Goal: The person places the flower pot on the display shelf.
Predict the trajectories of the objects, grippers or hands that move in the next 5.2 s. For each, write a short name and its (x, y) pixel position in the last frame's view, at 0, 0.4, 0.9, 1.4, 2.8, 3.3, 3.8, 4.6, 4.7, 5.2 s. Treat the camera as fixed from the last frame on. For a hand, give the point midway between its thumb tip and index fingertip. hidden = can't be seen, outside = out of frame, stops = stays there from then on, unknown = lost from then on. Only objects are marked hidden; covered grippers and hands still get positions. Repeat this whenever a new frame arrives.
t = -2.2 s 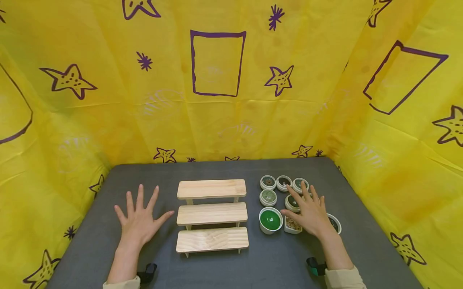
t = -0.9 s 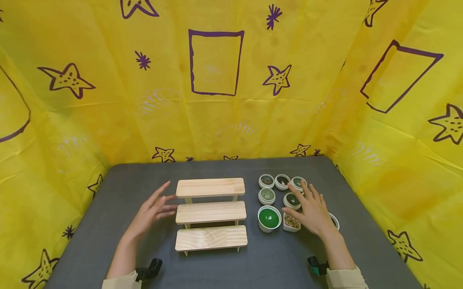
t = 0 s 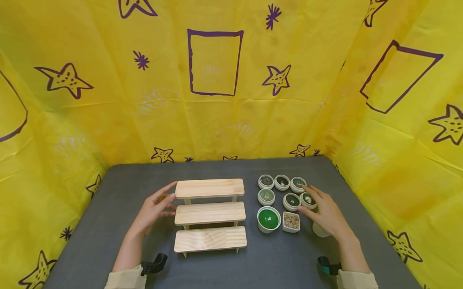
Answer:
round white pot with black filling: (322, 229) (322, 229) (322, 229) (323, 225) (323, 223) (316, 211) (290, 201) (250, 186) (243, 184) (215, 182)
right hand: (299, 198) (314, 204) (327, 217) (327, 225) (325, 223) (317, 211) (292, 201) (251, 186) (244, 184) (213, 181)

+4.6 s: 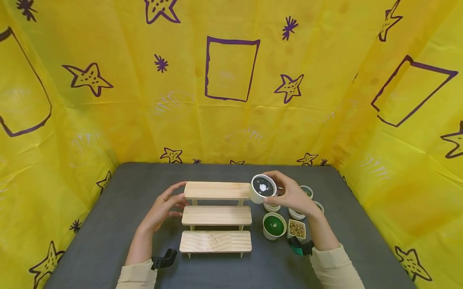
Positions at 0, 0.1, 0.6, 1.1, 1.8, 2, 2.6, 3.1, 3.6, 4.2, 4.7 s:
round white pot with black filling: (263, 189) (256, 187) (227, 183) (209, 178) (196, 178) stops
right hand: (259, 190) (253, 188) (223, 183) (204, 178) (191, 177) (190, 178) (190, 179) (189, 179) (190, 179) (203, 175) (234, 172)

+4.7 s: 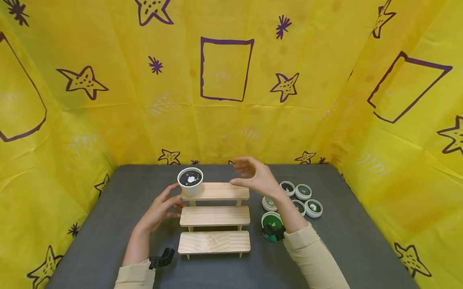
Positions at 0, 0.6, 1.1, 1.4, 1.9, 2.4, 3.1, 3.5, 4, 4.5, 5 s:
square white pot with pebbles: (296, 229) (296, 229) (296, 229) (296, 229) (296, 229) (296, 229) (296, 229) (295, 228) (295, 228) (298, 225) (300, 220)
right hand: (230, 172) (276, 177) (294, 195) (301, 210) (306, 222) (301, 226) (294, 229) (293, 230) (293, 229) (296, 227) (298, 222)

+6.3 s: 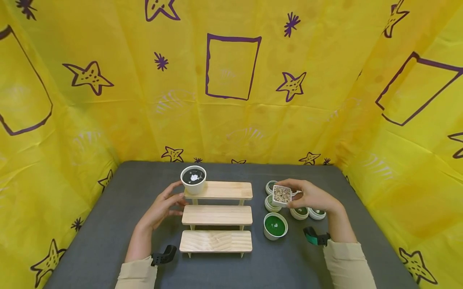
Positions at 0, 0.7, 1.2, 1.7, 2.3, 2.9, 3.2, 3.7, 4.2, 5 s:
square white pot with pebbles: (282, 196) (267, 186) (253, 183) (237, 182) (223, 181) (219, 181) stops
right hand: (279, 197) (264, 185) (250, 183) (233, 181) (219, 181) (215, 180) (214, 180) (214, 180) (218, 179) (243, 182)

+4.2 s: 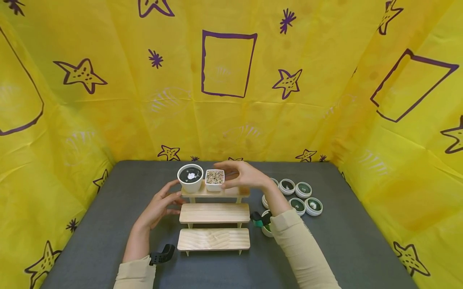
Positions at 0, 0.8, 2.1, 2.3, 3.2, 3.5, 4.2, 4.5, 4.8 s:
right hand: (215, 177) (240, 180) (267, 199) (269, 202) (273, 216) (272, 219) stops

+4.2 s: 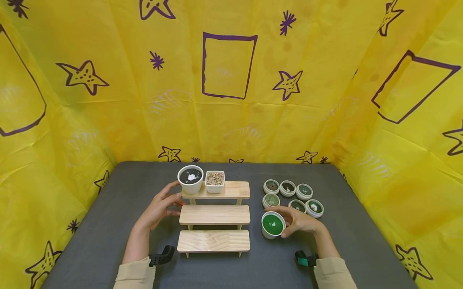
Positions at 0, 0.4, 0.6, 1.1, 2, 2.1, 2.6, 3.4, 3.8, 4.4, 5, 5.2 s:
round white pot with bright green filling: (273, 225) (273, 225) (273, 225) (272, 221) (272, 207) (272, 205) (267, 196) (256, 190) (250, 187) (243, 182) (240, 180) (239, 180)
right hand: (272, 223) (273, 224) (272, 224) (272, 221) (272, 207) (271, 205) (267, 196) (254, 189) (248, 185) (240, 179) stops

